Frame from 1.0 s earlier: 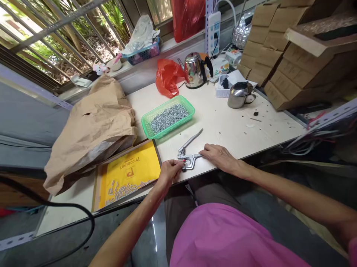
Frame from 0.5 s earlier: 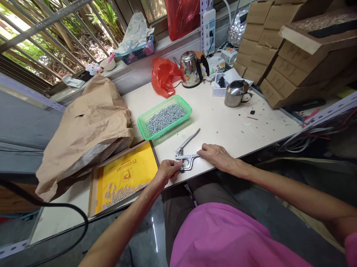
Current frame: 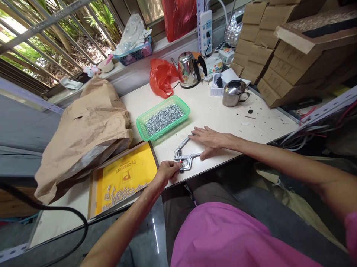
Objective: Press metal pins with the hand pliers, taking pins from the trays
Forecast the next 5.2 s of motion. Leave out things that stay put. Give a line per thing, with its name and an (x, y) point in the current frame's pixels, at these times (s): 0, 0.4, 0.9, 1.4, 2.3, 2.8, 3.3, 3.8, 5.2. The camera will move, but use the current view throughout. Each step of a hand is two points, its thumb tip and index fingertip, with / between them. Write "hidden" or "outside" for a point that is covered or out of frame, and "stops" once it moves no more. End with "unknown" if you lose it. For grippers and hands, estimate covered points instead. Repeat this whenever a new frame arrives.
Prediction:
silver hand pliers: (185, 156) (185, 156) (185, 156) (192, 150) (191, 148) (182, 160) (187, 163) (185, 161) (183, 157)
left hand: (186, 163)/(178, 171) (183, 163)/(178, 173) (182, 162)/(179, 171) (196, 159)/(194, 144) (192, 148)/(190, 144) (168, 162)/(170, 162) (182, 172)/(181, 172) (151, 134)/(152, 132) (178, 166)/(174, 168)
right hand: (201, 160)/(189, 137) (201, 159)/(192, 139) (201, 157)/(197, 146) (204, 160)/(197, 144) (196, 147)/(193, 141) (200, 156)/(194, 153) (193, 162)/(192, 159) (194, 162)/(192, 158) (193, 157)/(192, 155)

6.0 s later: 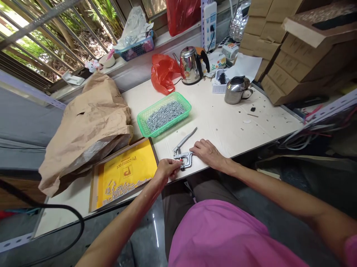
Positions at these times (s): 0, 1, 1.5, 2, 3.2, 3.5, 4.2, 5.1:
silver hand pliers: (184, 154) (185, 155) (186, 157) (186, 157) (195, 151) (198, 151) (183, 156) (183, 162)
left hand: (187, 160)/(179, 169) (189, 164)/(182, 169) (188, 165)/(182, 170) (190, 166)/(183, 172) (198, 159)/(197, 143) (199, 156)/(199, 150) (207, 159)/(207, 150) (219, 181)/(212, 161)
right hand: (194, 152)/(192, 151) (190, 146)/(188, 145) (191, 142)/(191, 138) (200, 160)/(192, 140) (204, 160)/(199, 144) (204, 155)/(205, 149) (198, 137)/(198, 137) (162, 161)/(162, 161)

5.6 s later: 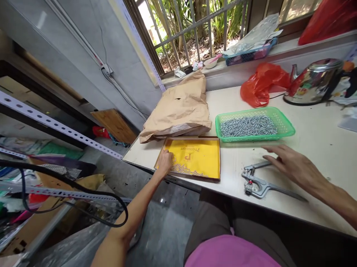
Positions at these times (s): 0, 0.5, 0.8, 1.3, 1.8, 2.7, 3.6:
silver hand pliers: (257, 180) (259, 175) (259, 173) (259, 173) (260, 173) (256, 174) (275, 175)
small metal pin: hidden (224, 163) (254, 177) (256, 178) (256, 179) (255, 180) hidden
left hand: (172, 155)/(173, 157) (222, 163)/(219, 162) (260, 178)/(250, 181) (264, 181)/(248, 183) (263, 184)/(246, 180) (264, 187)/(246, 185) (274, 185)/(282, 171)
right hand: (267, 157)/(262, 147) (283, 184)/(278, 183) (286, 186)/(281, 185) (288, 185)/(283, 186) (291, 185)/(284, 187) (284, 189)/(275, 157) (288, 191)/(289, 177)

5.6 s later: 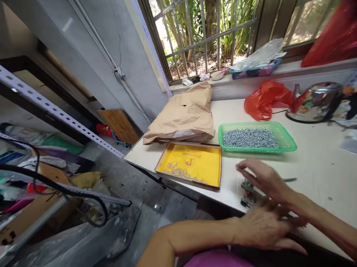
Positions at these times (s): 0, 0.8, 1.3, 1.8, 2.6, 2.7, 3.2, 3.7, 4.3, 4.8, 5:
silver hand pliers: (251, 193) (256, 188) (258, 185) (258, 185) (258, 185) (258, 185) (266, 186) (277, 188) (272, 186) (250, 183) (245, 187)
left hand: (299, 241)/(294, 215) (179, 159)/(179, 161) (255, 188)/(246, 190) (255, 191)/(243, 193) (253, 190)/(241, 193) (252, 190)/(241, 194) (267, 197)/(271, 184) (277, 199)/(283, 184) (276, 195)/(277, 188) (307, 236)/(302, 213) (307, 240)/(304, 217)
right hand: (242, 169)/(239, 170) (284, 200)/(272, 187) (280, 203)/(272, 196) (282, 202)/(271, 195) (279, 204)/(276, 176) (280, 203)/(275, 177) (280, 200)/(273, 175) (287, 206)/(287, 186) (282, 198)/(283, 187) (277, 173)/(277, 172) (251, 188)/(247, 187)

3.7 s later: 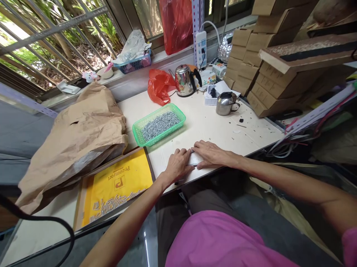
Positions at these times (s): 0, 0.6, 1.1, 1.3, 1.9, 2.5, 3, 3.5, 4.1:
silver hand pliers: (190, 158) (188, 159) (176, 168) (173, 175) (173, 174) (177, 174) (178, 167) stops
left hand: (192, 167)/(191, 153) (191, 164)/(190, 158) (209, 179)/(204, 165) (211, 182)/(206, 167) (203, 183)/(201, 170) (101, 209)/(104, 212) (137, 182)/(137, 184) (175, 173)/(173, 176) (179, 175)/(175, 180)
right hand: (198, 167)/(193, 153) (194, 163)/(193, 155) (185, 148)/(186, 146) (175, 173)/(174, 173) (147, 152)/(148, 153) (178, 166)/(177, 164) (190, 167)/(189, 166) (192, 166)/(191, 165) (192, 173)/(184, 154)

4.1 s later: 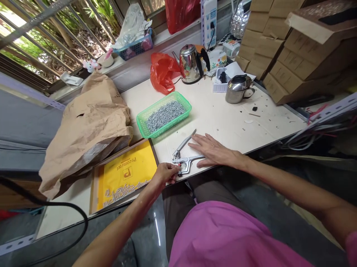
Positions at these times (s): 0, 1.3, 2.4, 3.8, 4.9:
silver hand pliers: (184, 159) (191, 152) (181, 160) (186, 159) (183, 168)
left hand: (184, 166)/(180, 171) (193, 160)/(191, 143) (217, 173)/(211, 158) (221, 193)/(217, 174) (104, 202)/(109, 199)
right hand: (198, 165)/(190, 146) (203, 161)/(199, 146) (191, 137)/(190, 131) unknown

